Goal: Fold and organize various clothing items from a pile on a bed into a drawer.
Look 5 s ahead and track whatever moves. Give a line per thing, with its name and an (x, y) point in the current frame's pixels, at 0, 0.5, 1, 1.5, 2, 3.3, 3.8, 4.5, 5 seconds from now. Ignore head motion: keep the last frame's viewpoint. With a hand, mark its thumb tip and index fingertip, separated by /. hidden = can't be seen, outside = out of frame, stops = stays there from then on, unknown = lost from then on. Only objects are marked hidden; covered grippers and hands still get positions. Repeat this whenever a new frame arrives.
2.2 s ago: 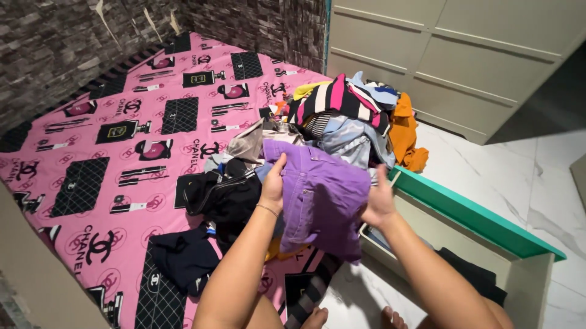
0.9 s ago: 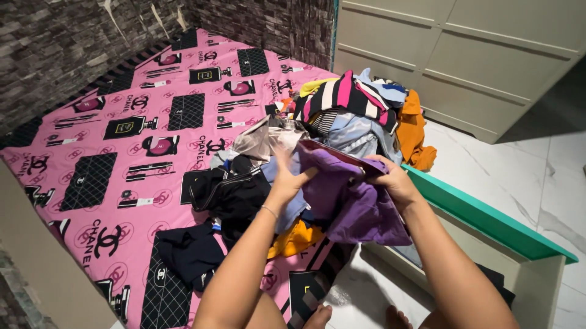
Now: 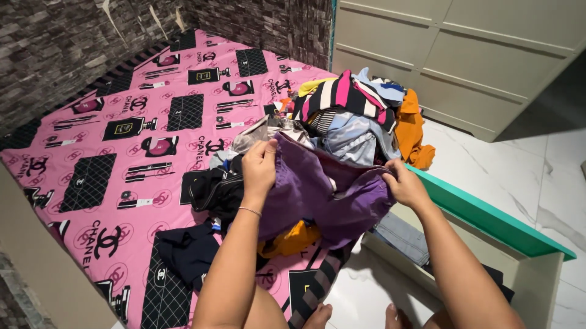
purple shorts: (325, 199) (332, 205) (331, 209) (324, 219) (329, 201) (340, 188) (340, 212) (371, 196) (385, 194)
left hand: (278, 143)/(279, 148) (290, 155)/(288, 161) (326, 168)/(324, 175) (326, 180)/(326, 187) (273, 144)/(275, 155) (278, 143)/(288, 155) (359, 164)/(353, 149) (351, 197)/(348, 175) (355, 216)/(362, 183)
right hand: (383, 175)/(386, 167) (402, 186)/(385, 182) (366, 196)/(345, 184) (354, 223)/(332, 206) (382, 194)/(383, 177) (400, 150)/(410, 153) (376, 153)/(356, 155) (398, 145)/(401, 152) (396, 149)/(394, 153)

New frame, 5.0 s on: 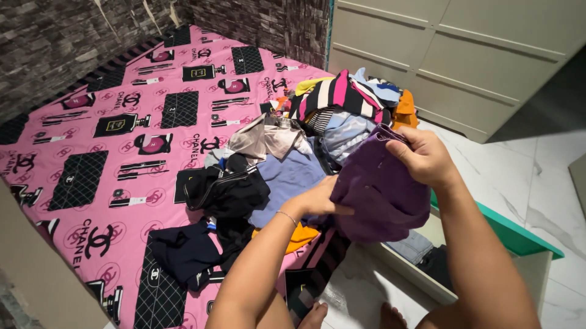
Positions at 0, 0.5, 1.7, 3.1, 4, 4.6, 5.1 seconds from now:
purple shorts: (380, 190) (386, 179) (364, 186) (319, 225) (349, 216) (346, 186) (333, 183)
left hand: (351, 212)/(357, 179) (323, 198)/(325, 192) (289, 176)/(287, 168) (344, 191)/(342, 192) (290, 152)/(333, 170) (305, 163)/(316, 160) (296, 154)/(302, 153)
right hand: (391, 145)/(389, 149) (445, 116)/(449, 127) (450, 151)/(450, 162) (349, 216)/(334, 180) (381, 164)/(369, 163) (401, 148)/(389, 140) (386, 164)/(377, 165)

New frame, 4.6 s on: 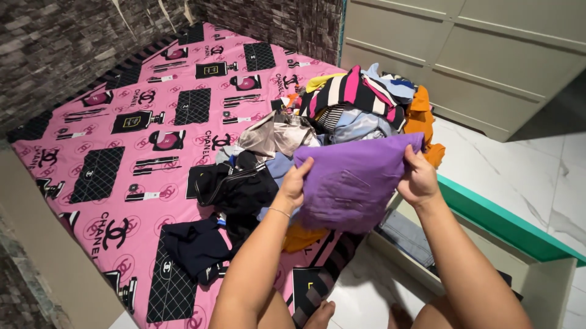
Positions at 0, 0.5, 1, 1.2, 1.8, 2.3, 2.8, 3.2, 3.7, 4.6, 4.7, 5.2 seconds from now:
purple shorts: (353, 183) (340, 179) (350, 187) (352, 183) (328, 209) (333, 225) (256, 251) (235, 273) (234, 278) (246, 291) (245, 290) (245, 285)
left hand: (311, 159)/(323, 157) (302, 149)/(309, 149) (309, 159)/(309, 150) (311, 169)/(315, 146) (338, 181)/(346, 157) (315, 221)/(317, 186) (214, 275)/(214, 255) (182, 324)/(177, 303) (179, 323)/(179, 310) outside/(264, 316) outside/(263, 313) (251, 306)/(247, 305)
right hand: (410, 145)/(398, 137) (395, 161)/(386, 162) (390, 160)/(387, 152) (394, 157)/(400, 145) (348, 191)/(344, 147) (330, 202)/(332, 194) (302, 225)/(300, 209) (279, 226)/(277, 218) (284, 225)/(274, 223) (284, 326)/(270, 319) (282, 321)/(273, 317) (280, 288)/(276, 281)

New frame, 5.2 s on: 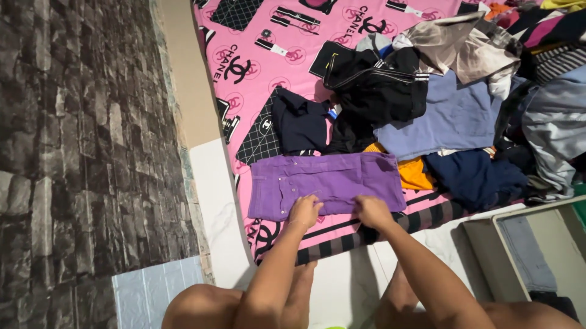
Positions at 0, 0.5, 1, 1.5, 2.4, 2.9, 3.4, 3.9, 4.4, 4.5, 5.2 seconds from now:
purple shorts: (327, 185) (328, 188) (326, 186) (326, 187) (343, 184) (344, 186) (357, 188) (349, 188) (347, 193) (346, 191) (346, 186)
left hand: (322, 205)/(318, 201) (321, 206)/(314, 199) (269, 204)/(250, 198) (264, 193)/(256, 182) (294, 192)/(281, 183) (302, 189)/(292, 187) (339, 194)/(334, 186) (313, 191)/(325, 196) (321, 201)/(323, 196) (322, 199)/(323, 197) (338, 195)/(322, 199)
right hand: (356, 209)/(355, 200) (327, 236)/(322, 213) (326, 224)/(329, 198) (327, 226)/(330, 198) (329, 224)/(331, 198) (316, 219)/(319, 198) (358, 193)/(362, 189) (340, 204)/(331, 188) (343, 205)/(340, 191) (343, 206)/(340, 192) (363, 194)/(368, 185)

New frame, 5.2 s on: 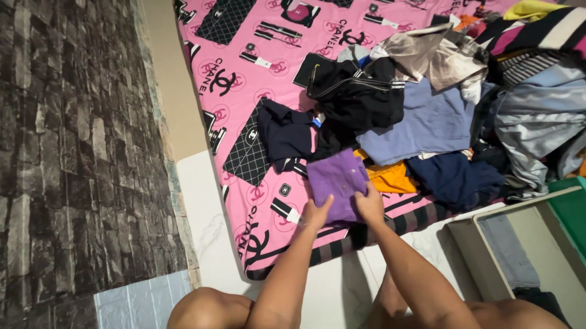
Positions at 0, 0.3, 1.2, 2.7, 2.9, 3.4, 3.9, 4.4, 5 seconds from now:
purple shorts: (339, 186) (344, 187) (346, 164) outside outside outside outside outside outside
left hand: (331, 195)/(316, 200) (337, 205)/(318, 203) (319, 158)/(335, 158) outside outside outside outside/(555, 318) outside outside
right hand: (356, 193)/(360, 184) (361, 196)/(373, 186) (344, 171)/(335, 169) outside outside outside outside outside outside

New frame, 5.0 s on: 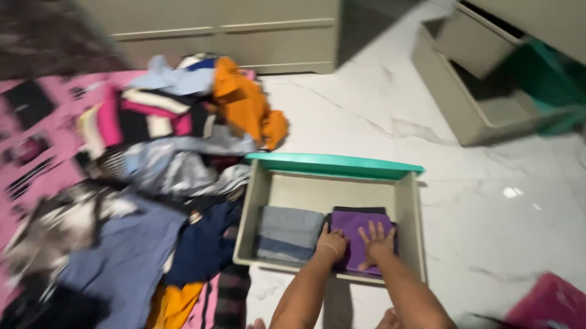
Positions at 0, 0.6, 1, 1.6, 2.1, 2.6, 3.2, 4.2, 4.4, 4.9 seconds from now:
purple shorts: (359, 239) (347, 228) (347, 228) (347, 228) (347, 228) (347, 228) (347, 228) hidden hidden hidden
blue-lavender shorts with white pockets: (114, 260) (114, 260) (114, 260) (114, 249) outside (137, 282) (89, 307) (91, 326) (141, 298) (128, 299)
left hand: (346, 244)/(351, 232) (169, 279)/(163, 250) (142, 292)/(130, 272) (111, 302)/(67, 286) (47, 282)/(55, 265) (139, 279)/(125, 267) (71, 289)/(75, 280) (16, 317)/(31, 309) (58, 295)/(70, 286) (69, 300)/(71, 292)
right hand: (361, 271)/(361, 227) (232, 229)/(223, 203) (183, 251)/(181, 229) (126, 213)/(133, 211) (57, 207)/(44, 204) (160, 314)/(132, 312) (168, 242)/(147, 243) (152, 187)/(154, 191) (174, 175)/(176, 183) (174, 193)/(178, 181)

